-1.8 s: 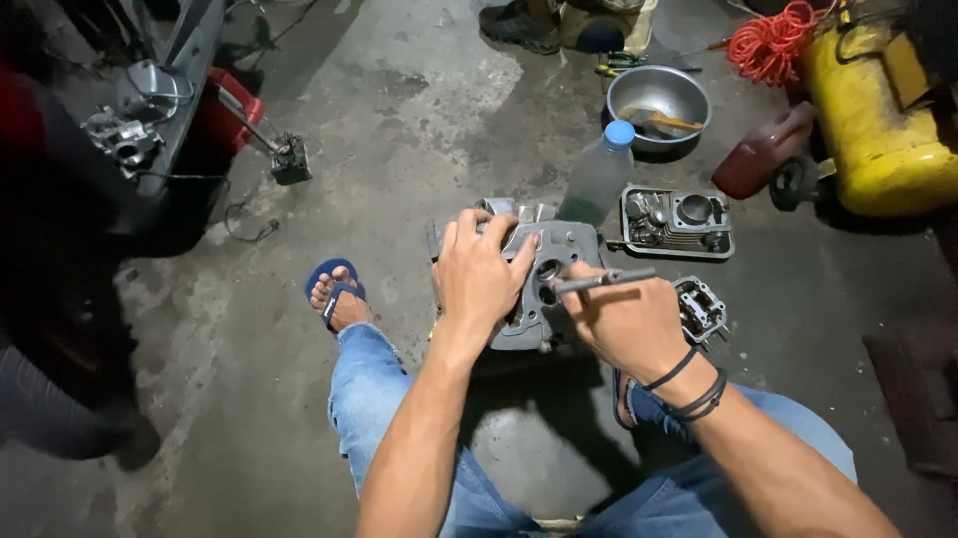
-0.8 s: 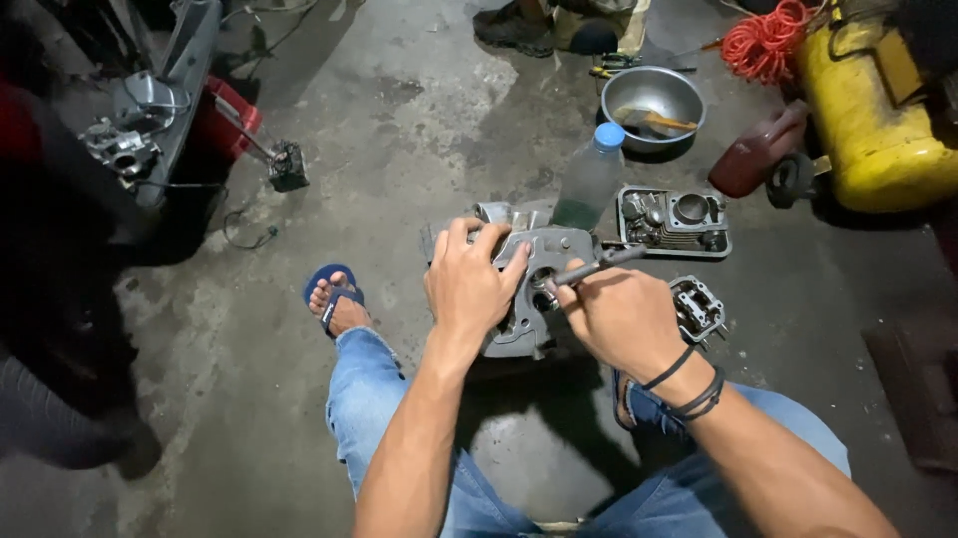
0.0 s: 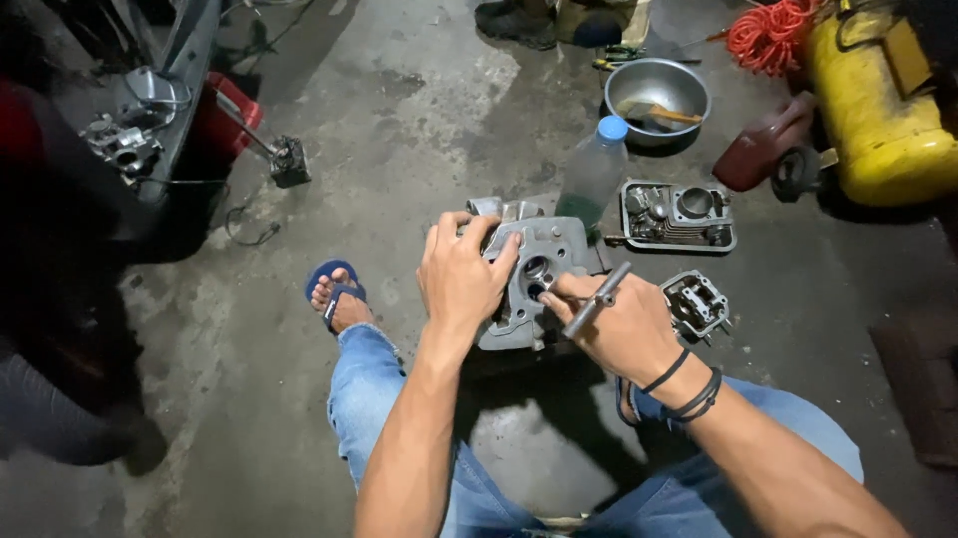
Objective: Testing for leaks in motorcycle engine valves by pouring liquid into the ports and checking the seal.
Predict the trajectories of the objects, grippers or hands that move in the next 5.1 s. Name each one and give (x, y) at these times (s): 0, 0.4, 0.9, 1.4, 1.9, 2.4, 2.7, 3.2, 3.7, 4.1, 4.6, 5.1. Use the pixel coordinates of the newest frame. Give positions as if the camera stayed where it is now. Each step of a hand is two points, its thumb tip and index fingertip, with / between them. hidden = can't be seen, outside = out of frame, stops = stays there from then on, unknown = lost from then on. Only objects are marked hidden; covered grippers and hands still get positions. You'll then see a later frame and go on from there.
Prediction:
silver finned cylinder head: (524, 278) (517, 275) (509, 275) (500, 272) (496, 271) (497, 272) (499, 270) (498, 272) (500, 272) (502, 272) (501, 276) (504, 282)
metal T-handle tool: (593, 299) (591, 302) (611, 302) (594, 310) (598, 309) (607, 307) (590, 304) (588, 313) (579, 310) (583, 308) (589, 311) (587, 318)
left hand: (516, 241)/(495, 226) (506, 238)/(485, 224) (501, 237)/(473, 221) (486, 242)/(453, 225) (482, 244)/(449, 228) (484, 242)/(451, 226) (485, 243)/(452, 226) (484, 243)/(452, 226) (487, 244)/(455, 227) (488, 245)/(457, 227) (492, 245)/(460, 227) (498, 255)/(468, 228)
right hand: (549, 295)/(568, 306) (547, 294)/(564, 308) (551, 285)/(553, 296) (538, 287)/(538, 295) (536, 286)/(538, 296) (541, 285)/(540, 293) (533, 289)/(534, 294) (533, 291)/(533, 298) (532, 292)/(533, 301) (534, 293)/(535, 299) (533, 295)/(535, 302) (534, 301)/(537, 310)

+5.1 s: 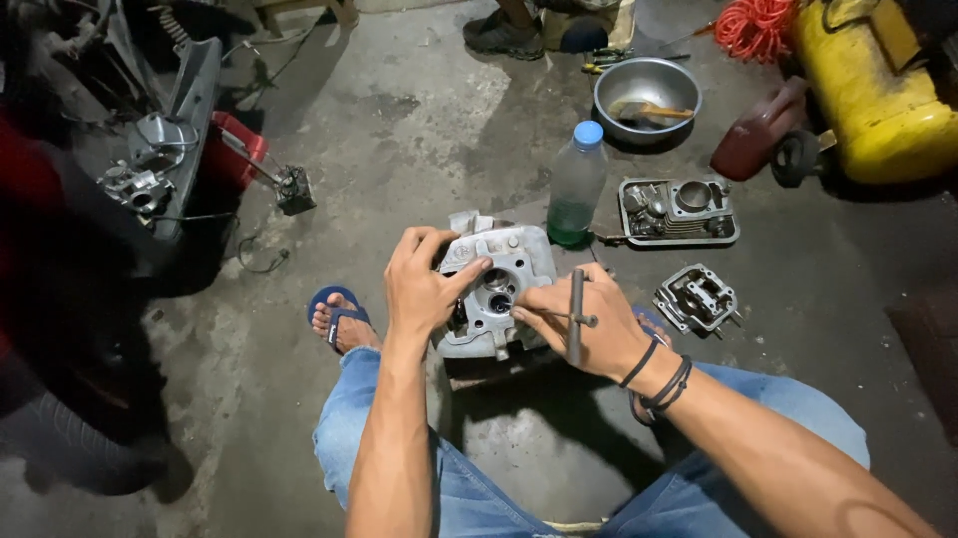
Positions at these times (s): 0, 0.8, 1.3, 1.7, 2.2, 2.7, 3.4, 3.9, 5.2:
metal T-handle tool: (573, 317) (558, 320) (556, 323) (540, 340) (544, 336) (542, 316) (551, 318) (550, 311) (544, 316)
left hand: (486, 262)/(456, 238) (493, 284)/(461, 257) (500, 295)/(467, 269) (498, 294)/(466, 270) (502, 293)/(470, 267) (504, 290)/(473, 266) (504, 289)/(473, 265) (505, 288)/(472, 265) (498, 283)/(467, 262)
right hand: (520, 304)/(525, 313) (511, 316)/(522, 323) (511, 328)/(524, 336) (507, 337)/(528, 344) (508, 332)/(529, 341) (506, 328)/(530, 336) (510, 320)/(526, 330) stops

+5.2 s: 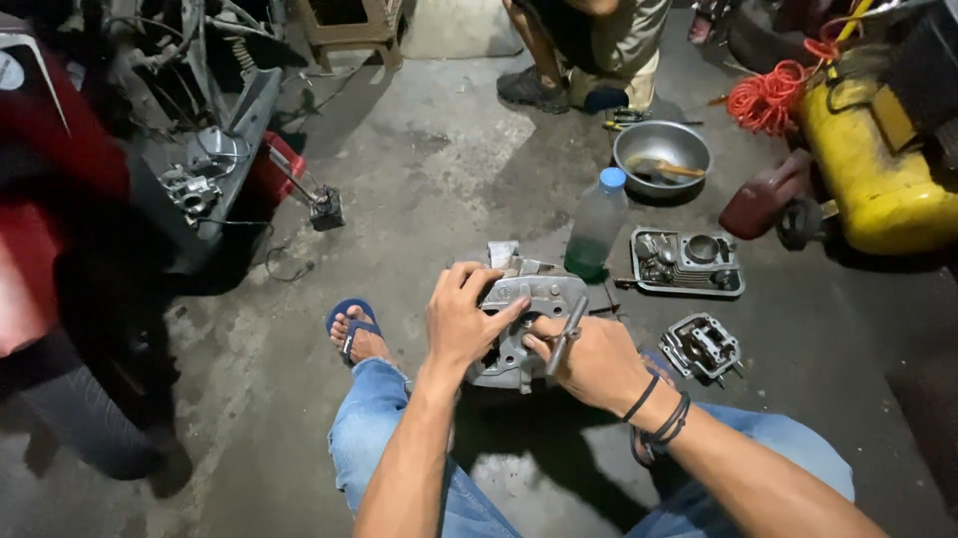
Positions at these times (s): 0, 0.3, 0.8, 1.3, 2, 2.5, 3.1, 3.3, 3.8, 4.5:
metal T-handle tool: (566, 335) (560, 335) (561, 341) (566, 342) (563, 345) (579, 335) (571, 343) (567, 324) (551, 342) (560, 315)
right hand: (530, 340)/(543, 345) (526, 340)/(542, 347) (530, 338)/(541, 344) (531, 337)/(540, 349) (535, 341)/(547, 349) (545, 339)/(551, 345) (542, 340)/(553, 348) (551, 342)/(556, 344) (538, 347)/(543, 348) (548, 340)/(567, 343)

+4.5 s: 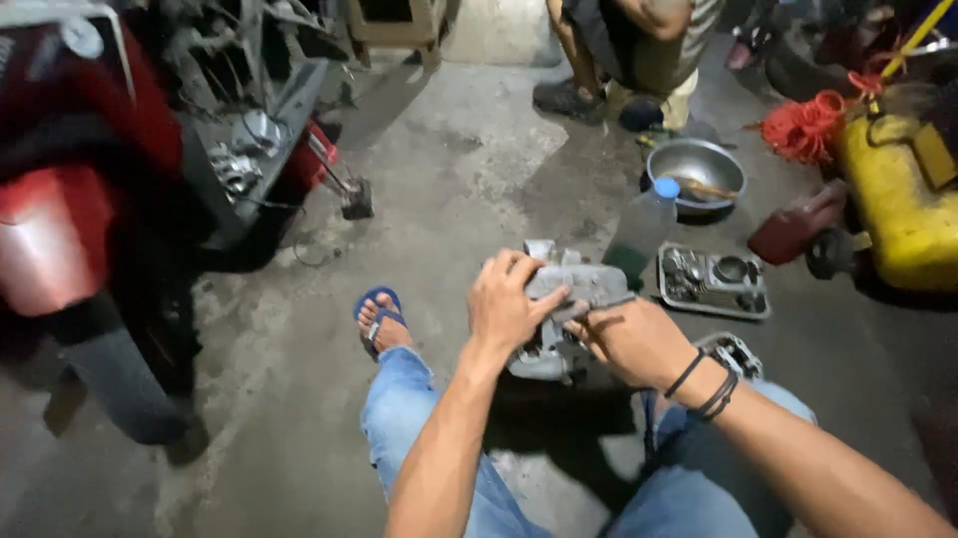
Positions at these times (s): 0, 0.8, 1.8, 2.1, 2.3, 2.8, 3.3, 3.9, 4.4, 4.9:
metal T-handle tool: (596, 308) (613, 323) (608, 327) (616, 334) (626, 335) (617, 314) (610, 334) (613, 321) (616, 321) (613, 331)
left hand: (566, 292)/(539, 271) (563, 286)/(535, 263) (564, 280)/(536, 258) (561, 279)/(533, 257) (558, 279)/(531, 257) (559, 280)/(533, 257) (555, 278)/(527, 256) stops
right hand: (581, 333)/(599, 338) (591, 341)/(590, 335) (581, 337)/(584, 335) (578, 331)/(585, 332) (580, 333)/(586, 332) (583, 323)/(582, 325) (573, 334)/(581, 330) (576, 326)/(583, 332) stops

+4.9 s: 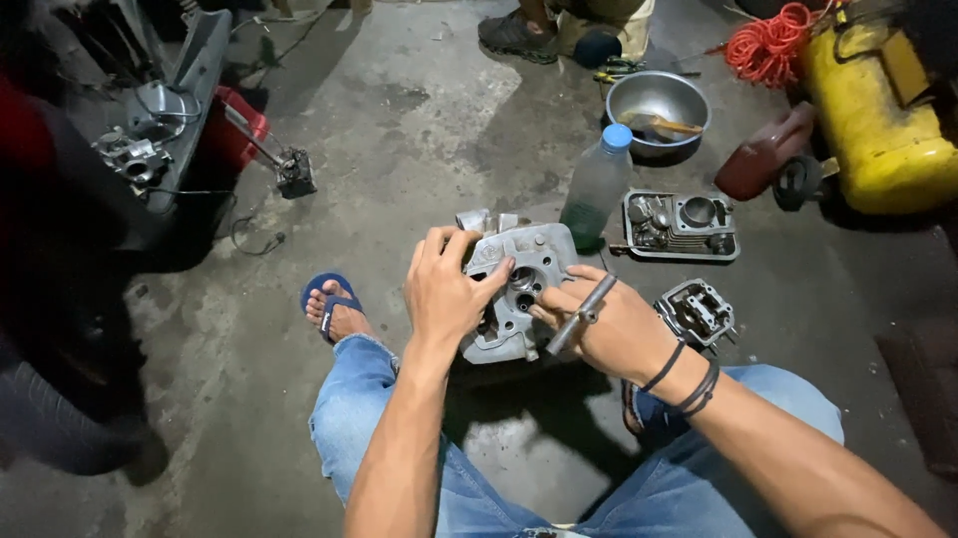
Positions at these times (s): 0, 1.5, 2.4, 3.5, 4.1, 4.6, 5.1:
silver finned cylinder head: (513, 290) (515, 287) (500, 265) (491, 250) (472, 238) stops
metal T-handle tool: (579, 314) (639, 253) (690, 310) (685, 317) (656, 325) (598, 238) (587, 245)
left hand: (510, 262)/(478, 242) (514, 257)/(481, 237) (462, 221)/(449, 225) (479, 300)/(460, 260) (448, 254)/(435, 228) (452, 240)/(439, 218) (450, 242)/(438, 220)
right hand: (538, 311)/(555, 317) (567, 263)/(571, 275) (625, 249)/(616, 239) (626, 256)/(611, 267) (589, 281)/(588, 275) (528, 226)/(540, 245) (523, 233)/(534, 248)

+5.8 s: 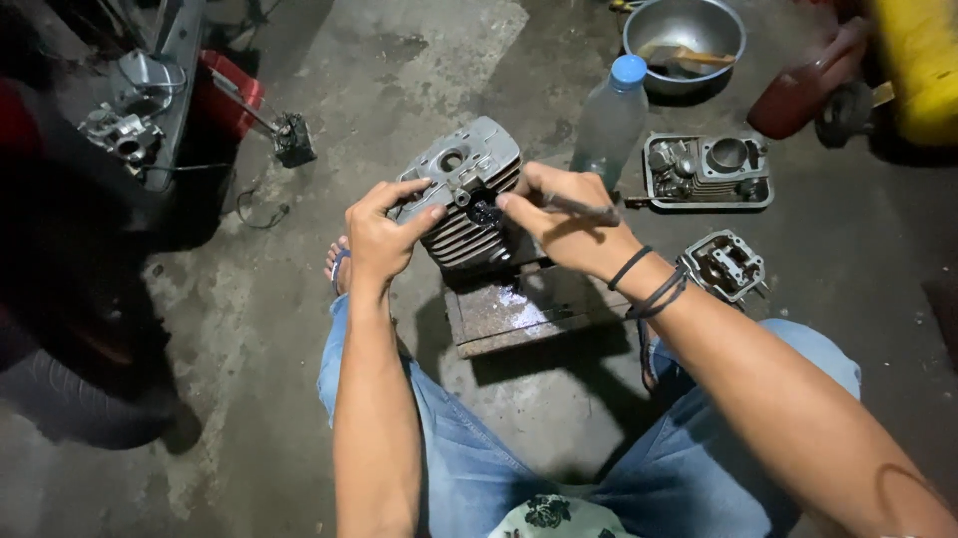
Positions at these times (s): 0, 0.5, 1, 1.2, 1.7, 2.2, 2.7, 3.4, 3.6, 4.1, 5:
metal T-handle tool: (576, 208) (575, 244) (569, 254) (564, 251) (574, 246) (617, 212) (617, 215) (568, 283) (566, 279) (555, 276) (582, 231)
right hand: (510, 199)/(523, 211) (510, 224)/(514, 227) (508, 228)/(512, 231) (510, 230)/(516, 235) (506, 226)/(511, 229) (523, 215)/(527, 217) (521, 217)/(520, 216) (510, 248)/(519, 250) (512, 239)/(520, 240) (510, 235)/(517, 238) (510, 210)/(515, 212)

